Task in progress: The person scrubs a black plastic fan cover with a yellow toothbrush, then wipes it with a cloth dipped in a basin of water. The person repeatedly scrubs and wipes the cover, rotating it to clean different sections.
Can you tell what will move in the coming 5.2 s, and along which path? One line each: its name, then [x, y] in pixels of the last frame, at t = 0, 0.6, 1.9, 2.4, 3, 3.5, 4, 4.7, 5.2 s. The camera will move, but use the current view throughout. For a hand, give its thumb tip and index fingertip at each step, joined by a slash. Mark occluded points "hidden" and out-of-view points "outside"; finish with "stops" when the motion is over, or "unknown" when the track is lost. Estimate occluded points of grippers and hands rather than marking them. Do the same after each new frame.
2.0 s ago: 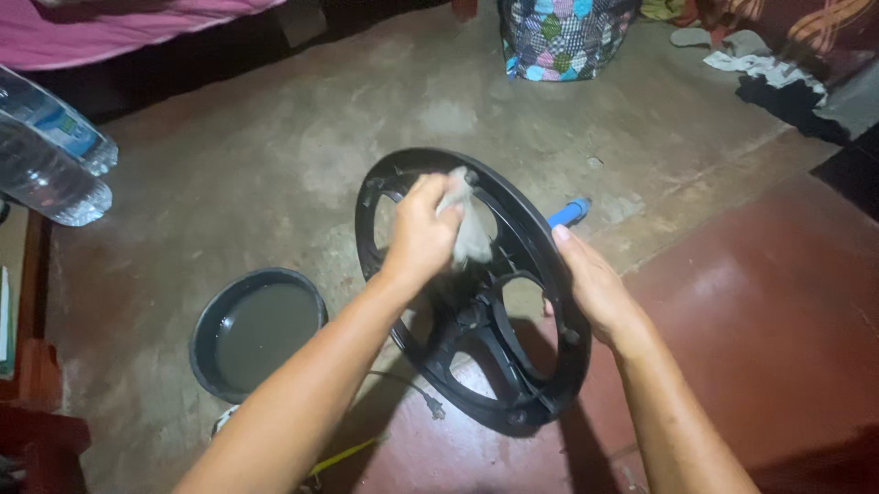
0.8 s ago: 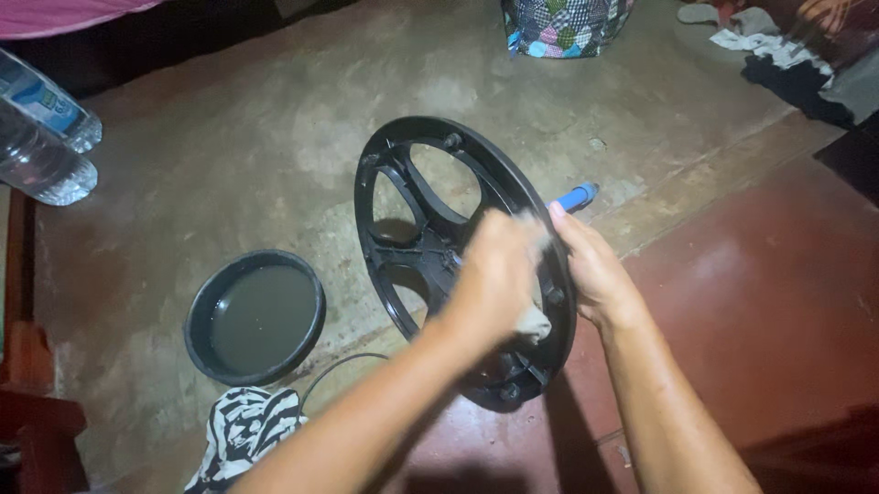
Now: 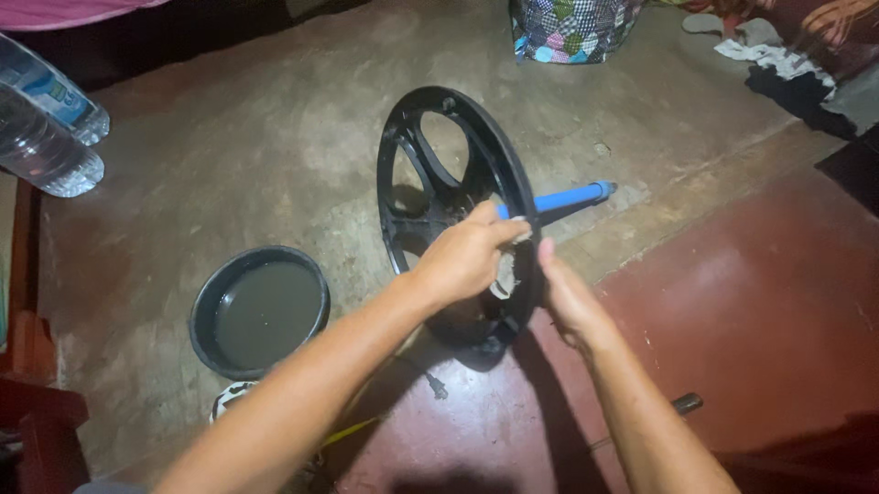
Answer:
black round plastic fan base: [457, 226] [499, 269] [494, 262] [500, 265] [490, 259] [493, 249] [499, 240] [500, 239] [494, 234]
small whitish cleaning cloth: [505, 268] [538, 190] [546, 308] [468, 198] [544, 306] [512, 333] [473, 302] [452, 284] [538, 301]
left hand: [500, 247]/[525, 228] [525, 213]/[550, 196] [542, 276]/[547, 269] [485, 224]/[508, 199] [537, 315]/[543, 298] [512, 301]/[528, 282] [477, 289]/[487, 269] [453, 261]/[458, 260] [534, 299]/[533, 289]
right hand: [547, 245]/[511, 251] [600, 193]/[571, 240] [588, 205]/[575, 212] [595, 204]/[575, 221] [601, 210]/[580, 239] [600, 218]/[582, 231] [614, 217]/[594, 242] [608, 210]/[589, 236] [605, 208]/[581, 237]

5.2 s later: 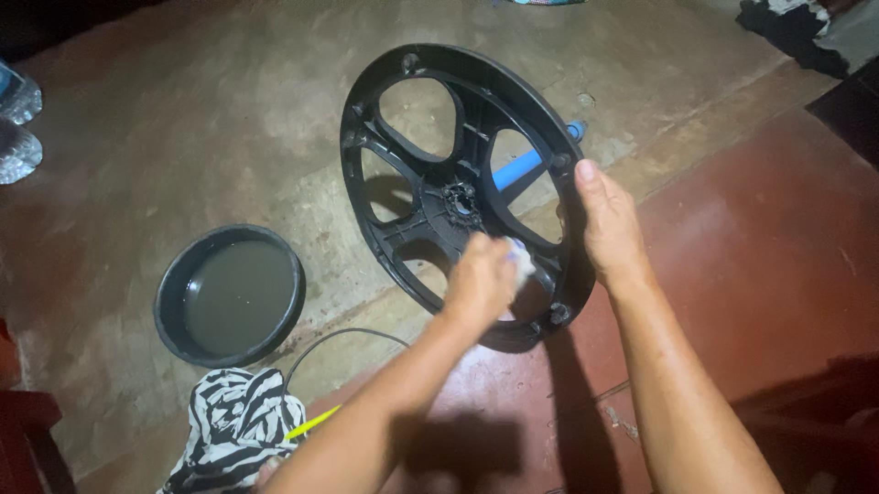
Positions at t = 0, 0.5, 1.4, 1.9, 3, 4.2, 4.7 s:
black round plastic fan base: [468, 198] [464, 198] [451, 149] [456, 177] [448, 190] [460, 299] [438, 303]
small whitish cleaning cloth: [518, 268] [538, 294] [448, 236] [512, 275] [565, 314] [395, 270] [408, 280]
left hand: [514, 265]/[512, 255] [528, 294]/[534, 282] [446, 221]/[440, 206] [510, 286]/[518, 276] [556, 335]/[576, 321] [396, 240]/[403, 226] [410, 266]/[411, 248]
right hand: [589, 165]/[563, 197] [576, 165]/[553, 193] [656, 158]/[616, 186] [689, 199]/[647, 226] [628, 195]/[608, 221] [438, 212]/[457, 221] [519, 219]/[509, 218]

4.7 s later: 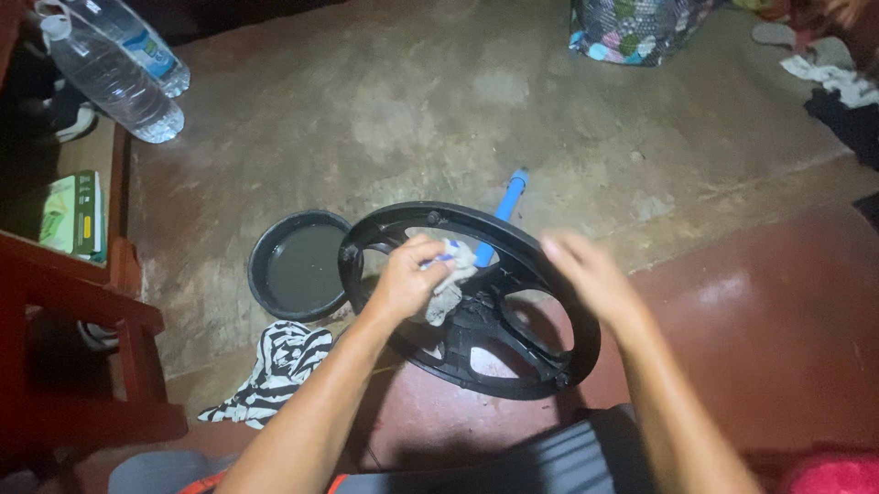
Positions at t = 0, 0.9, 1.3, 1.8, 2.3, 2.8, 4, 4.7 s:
black round plastic fan base: [470, 301] [455, 286] [455, 285] [452, 280] [427, 267] [462, 280] [458, 283] [448, 282]
small whitish cleaning cloth: [449, 277] [473, 277] [468, 282] [451, 325] [461, 239] [444, 261] [455, 255] [433, 312]
left hand: [453, 266]/[456, 251] [465, 271]/[481, 258] [454, 272]/[468, 262] [445, 298]/[454, 287] [454, 243]/[455, 208] [432, 269]/[441, 243] [439, 279]/[449, 249] [426, 290]/[422, 269]
right hand: [549, 246]/[543, 242] [529, 223]/[518, 244] [526, 215]/[517, 234] [499, 194]/[495, 222] [514, 228]/[494, 221] [510, 199]/[502, 212] [488, 197]/[486, 198] [517, 250]/[532, 221]

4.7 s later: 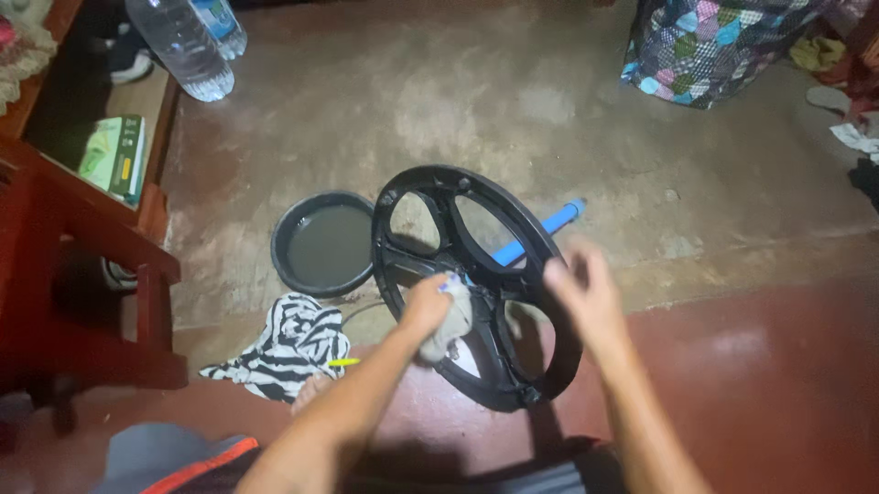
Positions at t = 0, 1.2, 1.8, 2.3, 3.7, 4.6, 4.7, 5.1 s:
black round plastic fan base: [477, 288] [565, 219] [545, 233] [537, 237] [536, 245] [531, 245] [534, 245] [540, 244]
small whitish cleaning cloth: [450, 316] [359, 232] [525, 208] [565, 234] [616, 274] [666, 272] [669, 274] [672, 283]
left hand: [448, 293]/[447, 273] [353, 188]/[375, 189] [522, 216]/[536, 194] [554, 251]/[567, 233] [603, 282]/[623, 284] [627, 297]/[675, 280] [628, 299]/[683, 281] [628, 298]/[690, 289]
right hand: [550, 269]/[567, 245] [772, 317]/[694, 324] [748, 309]/[667, 310] [741, 322]/[663, 318] [722, 326]/[661, 326] [708, 319]/[652, 316] [713, 320]/[655, 317] [717, 325]/[660, 317]

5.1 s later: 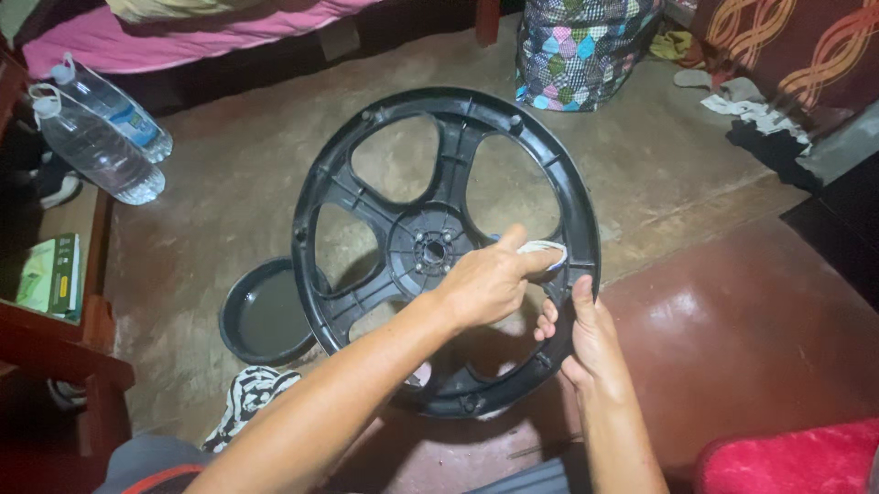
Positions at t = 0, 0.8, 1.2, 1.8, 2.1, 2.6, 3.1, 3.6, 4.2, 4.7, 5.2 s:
black round plastic fan base: [444, 252] [439, 260] [442, 253] [439, 264] [436, 268] [428, 286] [431, 298] [436, 304] [432, 309] [437, 311] [420, 297]
small whitish cleaning cloth: [544, 255] [531, 252] [527, 250] [533, 281] [506, 263] [486, 318] [480, 300] [437, 267] [413, 223] [321, 270] [419, 235]
left hand: [516, 276]/[559, 256] [520, 294]/[540, 248] [516, 280]/[523, 250] [519, 303]/[543, 292] [494, 280]/[516, 268] [507, 294]/[520, 265] [493, 274]/[504, 254] [435, 262]/[441, 238] [407, 229]/[411, 219] [382, 246]/[379, 242] [409, 250]/[425, 227]
right hand: [589, 280]/[556, 288] [571, 279]/[543, 286] [584, 277]/[549, 285] [591, 278]/[544, 306] [578, 273]/[536, 309] [555, 257]/[510, 292] [536, 254]/[503, 287] [510, 243]/[489, 275] [494, 251]/[482, 282] [495, 253]/[483, 282] [472, 232]/[462, 262]

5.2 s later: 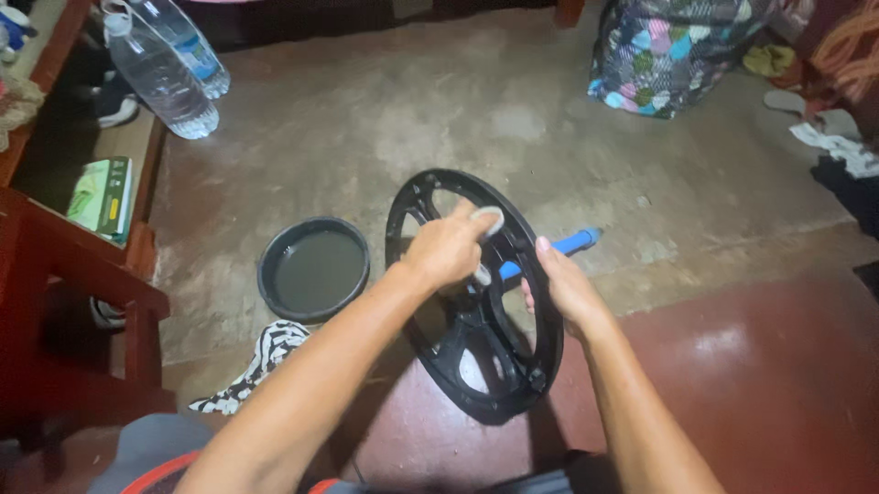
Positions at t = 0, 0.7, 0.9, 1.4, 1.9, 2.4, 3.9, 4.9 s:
black round plastic fan base: [474, 296] [479, 298] [480, 299] [469, 284] [453, 278] [455, 276] [452, 276] [446, 263]
small whitish cleaning cloth: [486, 233] [389, 214] [386, 253] [413, 302] [440, 268] [437, 316] [427, 277] [438, 289]
left hand: [473, 247]/[494, 225] [440, 207]/[444, 204] [401, 220]/[402, 213] [416, 286]/[418, 275] [440, 280]/[445, 257] [431, 297]/[440, 287] [428, 288]/[426, 273] [444, 274]/[448, 257]
right hand: [543, 239]/[524, 267] [548, 249]/[528, 271] [546, 244]/[530, 266] [535, 261]/[527, 261] [494, 223]/[498, 239] [496, 220]/[497, 234] [491, 222]/[492, 241] [486, 219]/[487, 233]

